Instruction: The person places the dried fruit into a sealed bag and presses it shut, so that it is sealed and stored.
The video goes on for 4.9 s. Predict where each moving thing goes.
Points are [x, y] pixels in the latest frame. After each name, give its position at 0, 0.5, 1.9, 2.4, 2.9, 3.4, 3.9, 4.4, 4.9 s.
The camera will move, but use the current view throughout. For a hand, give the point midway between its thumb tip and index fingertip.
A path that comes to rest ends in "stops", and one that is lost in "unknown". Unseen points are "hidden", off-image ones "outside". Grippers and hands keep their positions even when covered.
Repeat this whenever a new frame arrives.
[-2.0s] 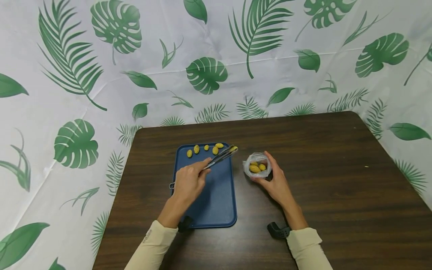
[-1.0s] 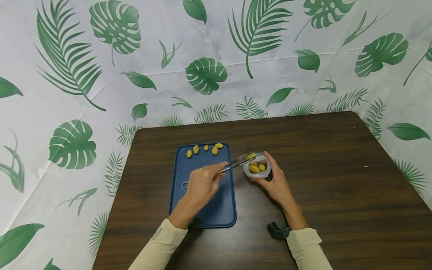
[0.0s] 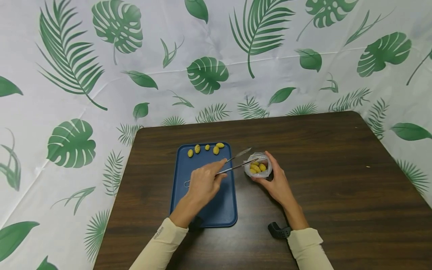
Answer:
metal tongs: [228, 166] [219, 164] [209, 160] [206, 161] [204, 160] [203, 160] stops
left hand: [230, 167] [221, 165] [210, 162] [208, 161] [206, 160] [204, 159] [203, 159] stops

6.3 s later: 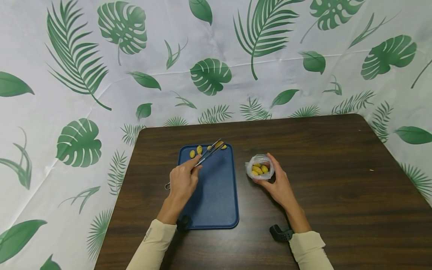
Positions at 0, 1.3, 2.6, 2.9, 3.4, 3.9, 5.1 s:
metal tongs: [202, 159] [220, 164] [235, 170] [232, 167] [225, 166] [216, 166] [210, 159]
yellow dried fruit: [219, 145] [241, 152] [256, 163] hidden hidden hidden hidden
left hand: [204, 160] [222, 165] [235, 172] [232, 170] [226, 169] [217, 166] [212, 160]

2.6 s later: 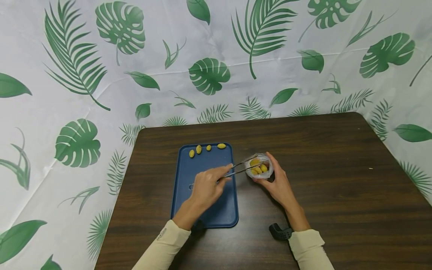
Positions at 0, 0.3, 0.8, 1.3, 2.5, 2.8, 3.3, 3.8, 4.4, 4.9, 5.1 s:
metal tongs: [234, 170] [231, 167] [224, 166] [215, 165] [209, 159] [208, 158] stops
left hand: [234, 171] [231, 169] [225, 168] [217, 166] [211, 159] [210, 158] [210, 157] stops

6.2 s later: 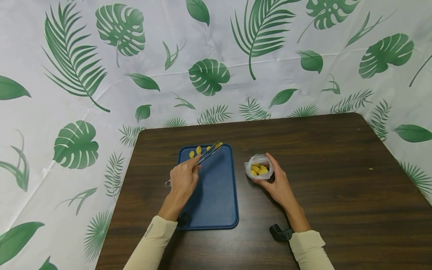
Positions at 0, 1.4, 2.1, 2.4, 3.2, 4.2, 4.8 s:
metal tongs: [202, 158] [212, 160] [219, 162] [223, 165] [233, 170] [224, 166] [214, 165]
yellow dried fruit: [218, 145] [232, 146] [241, 150] [245, 152] [255, 160] hidden hidden
left hand: [204, 159] [213, 161] [220, 165] [224, 166] [233, 172] [225, 169] [214, 167]

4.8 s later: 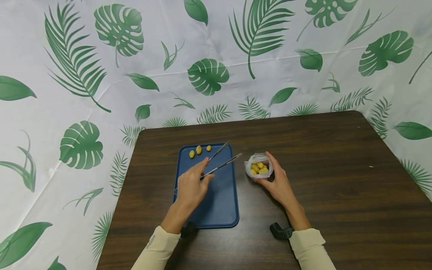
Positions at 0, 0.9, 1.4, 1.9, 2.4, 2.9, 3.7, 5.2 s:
metal tongs: [214, 164] [203, 165] [196, 165] [190, 166] [185, 166] [182, 166] [180, 166] [177, 162]
yellow dried fruit: [192, 154] [192, 154] [192, 154] [192, 154] [192, 154] [192, 154] [191, 154] [189, 143]
left hand: [214, 166] [204, 167] [198, 166] [192, 166] [188, 166] [183, 166] [181, 167] [180, 161]

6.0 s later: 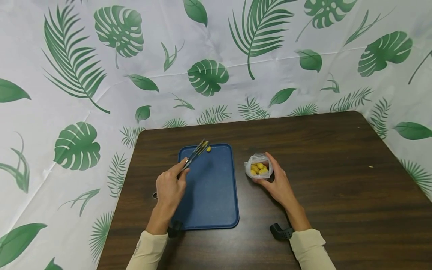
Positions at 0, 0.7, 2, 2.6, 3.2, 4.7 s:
metal tongs: [188, 161] [205, 163] [227, 169] [234, 171] [230, 169] [204, 163]
yellow dried fruit: [204, 144] [222, 148] [246, 157] [255, 160] hidden hidden
left hand: [191, 163] [205, 166] [227, 171] [234, 173] [231, 170] [205, 164]

